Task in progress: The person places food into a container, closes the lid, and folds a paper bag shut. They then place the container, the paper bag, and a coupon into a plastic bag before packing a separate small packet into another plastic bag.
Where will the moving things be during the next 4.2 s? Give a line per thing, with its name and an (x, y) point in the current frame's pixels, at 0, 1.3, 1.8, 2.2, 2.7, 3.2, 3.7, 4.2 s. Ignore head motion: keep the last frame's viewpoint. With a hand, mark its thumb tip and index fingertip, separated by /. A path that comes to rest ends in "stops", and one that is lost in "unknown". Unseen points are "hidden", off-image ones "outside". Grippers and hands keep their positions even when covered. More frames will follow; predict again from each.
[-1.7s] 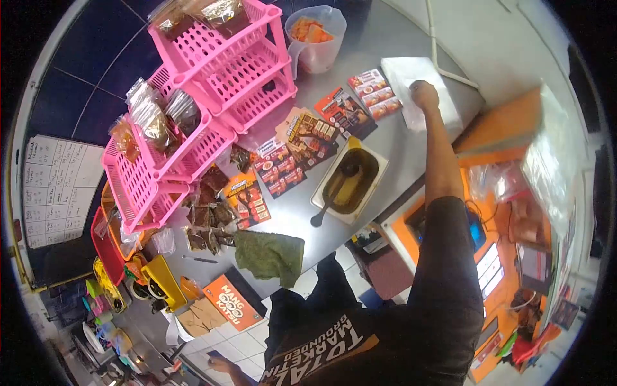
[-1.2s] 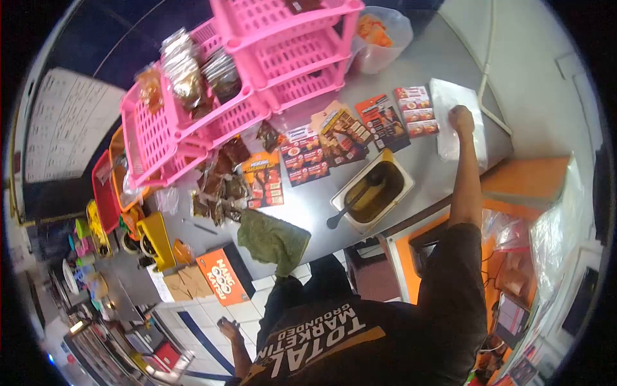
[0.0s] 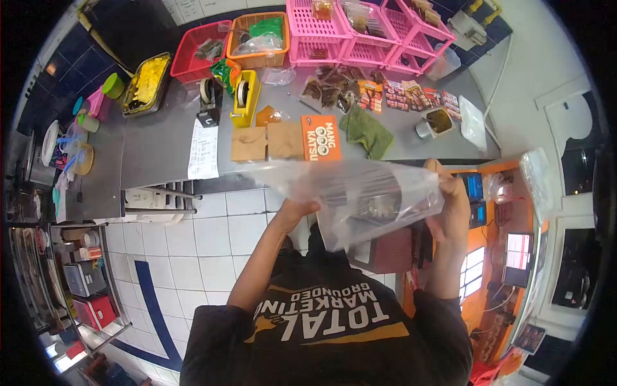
large clear plastic bag: (359, 199) (297, 235) (315, 233) (345, 228) (347, 231) (374, 194) (412, 202) (473, 172)
green cloth: (366, 131) (366, 131) (366, 131) (366, 131) (366, 131) (366, 131) (411, 161) (477, 156)
left hand: (319, 206)/(302, 158) (308, 248)/(310, 244) (290, 231)/(289, 233) (292, 210)/(290, 214) (312, 213)/(308, 195) (342, 153)/(332, 124) (337, 147)/(318, 123) (344, 144)/(319, 122)
right hand: (442, 176)/(432, 182) (315, 239)/(318, 243) (340, 234)/(346, 236) (393, 244)/(397, 247) (398, 235)/(402, 231) (394, 166)/(405, 155) (435, 174)/(434, 162) (499, 154)/(505, 152)

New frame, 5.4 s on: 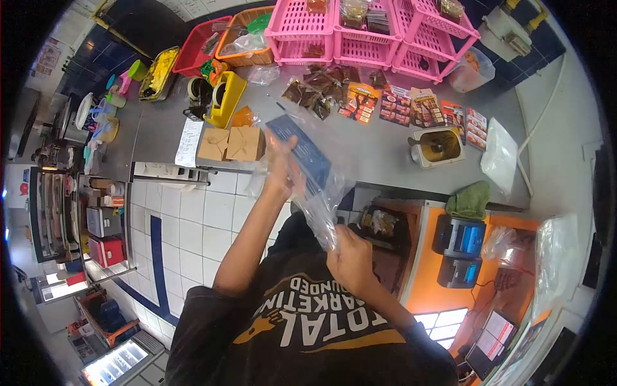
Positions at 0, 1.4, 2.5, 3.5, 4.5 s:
large clear plastic bag: (310, 176) (335, 149) (335, 149) (315, 161) (323, 162)
orange Mang Katsu food box: (299, 154) (325, 155) stops
red and white coupon: (476, 129) (476, 126) (488, 124) (322, 142) (334, 150)
dark red coupon with white header: (395, 105) (400, 101) (408, 92) hidden (341, 151)
left hand: (297, 136)/(278, 124) (394, 121)/(403, 104) (396, 99)/(395, 94) (292, 143)/(302, 130) (318, 163)/(328, 131)
right hand: (329, 240)/(331, 228) (473, 132)/(485, 142) (503, 133)/(500, 135) (355, 123)/(363, 120) (357, 142)/(369, 136)

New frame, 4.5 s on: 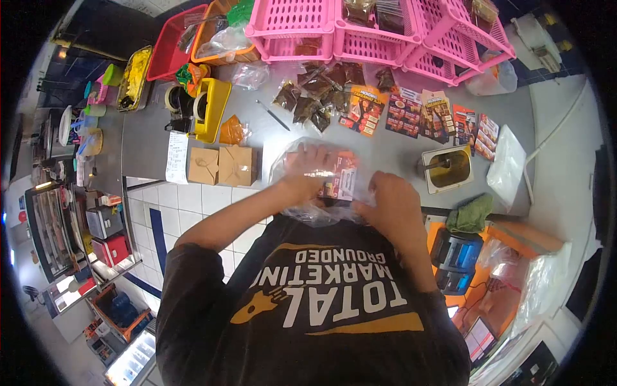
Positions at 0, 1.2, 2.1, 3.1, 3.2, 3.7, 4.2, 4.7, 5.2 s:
large clear plastic bag: (323, 185) (309, 188) (309, 182) (330, 174) (335, 172) (327, 169) (247, 136) stops
brown folded paper box: (236, 165) (236, 167) (296, 178) (297, 168) (297, 168) (297, 168) (297, 168) hidden hidden
brown folded paper box: (203, 165) (203, 165) (203, 165) (352, 162) (352, 159) (276, 158) stops
red and white coupon: (335, 178) (288, 166) hidden hidden hidden hidden hidden hidden hidden
dark red coupon with white header: (343, 180) (313, 162) (313, 162) hidden hidden hidden hidden hidden hidden
small clear plastic bag: hidden hidden hidden hidden hidden hidden (219, 43) (218, 30) (239, 9)
left hand: (318, 191)/(328, 155) (234, 182)/(238, 145) (270, 222)/(274, 178) (354, 187)/(349, 131) (355, 182)/(354, 133) (250, 189)/(260, 175) (195, 59)/(192, 51) (222, 38)/(216, 27) (225, 38)/(222, 31)
right hand: (363, 192)/(376, 185) (374, 174)/(374, 165) (374, 166)/(370, 154) (393, 155)/(387, 141) (392, 150)/(385, 137) (362, 135)/(368, 122) (224, 44)/(239, 35) (221, 15)/(225, 15) outside

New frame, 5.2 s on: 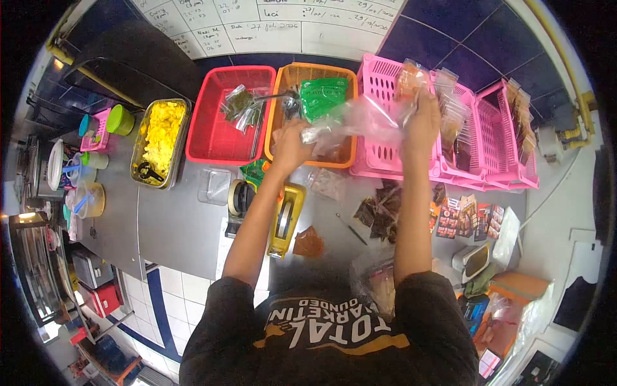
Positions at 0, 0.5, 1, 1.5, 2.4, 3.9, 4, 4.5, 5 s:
small clear plastic bag: (359, 122) (322, 124) (389, 101) (301, 123) (296, 127) stops
left hand: (316, 139)/(311, 126) (312, 133)/(310, 123) (302, 120)/(300, 116) (297, 107)/(296, 114) (291, 116)/(283, 113) (290, 114)/(284, 110) (289, 113)/(285, 111) (288, 112)/(285, 119) (285, 115)/(283, 120)
right hand: (416, 91)/(405, 92) (331, 100)/(336, 97) (400, 86)/(410, 77) (300, 133)/(303, 120) (296, 116)/(304, 116) (299, 113)/(300, 114) (299, 115)/(301, 115) (297, 113)/(302, 113) (297, 110)/(301, 108)

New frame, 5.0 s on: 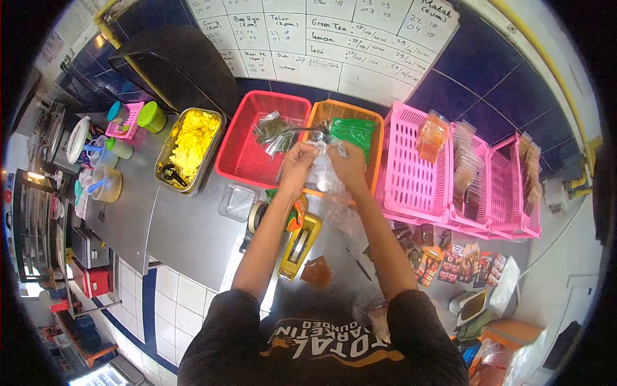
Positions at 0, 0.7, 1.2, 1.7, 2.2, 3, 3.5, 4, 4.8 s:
small clear plastic bag: (324, 164) (331, 163) (351, 154) (376, 169) (395, 167) (379, 173) (423, 233) (402, 278) (340, 216)
small clear packet: hidden hidden hidden hidden hidden hidden hidden (357, 266) (202, 193)
green plastic packet: (352, 133) (352, 133) (352, 133) (366, 134) (375, 134) (370, 132) (363, 151) stops
left hand: (317, 149)/(315, 154) (324, 168)/(330, 157) (338, 176)/(334, 170) (362, 170)/(369, 138) (356, 164)/(350, 142) (344, 120)/(340, 120) (384, 142)/(403, 127) (363, 274)/(373, 265) (204, 202)/(208, 191)
right hand: (329, 147)/(332, 145) (345, 142)/(349, 144) (383, 126)/(386, 123) (395, 135)/(390, 133) (440, 137)/(439, 129) (404, 197)/(403, 202) (459, 240)/(450, 254) (432, 262)/(429, 278) (336, 197)/(348, 194)

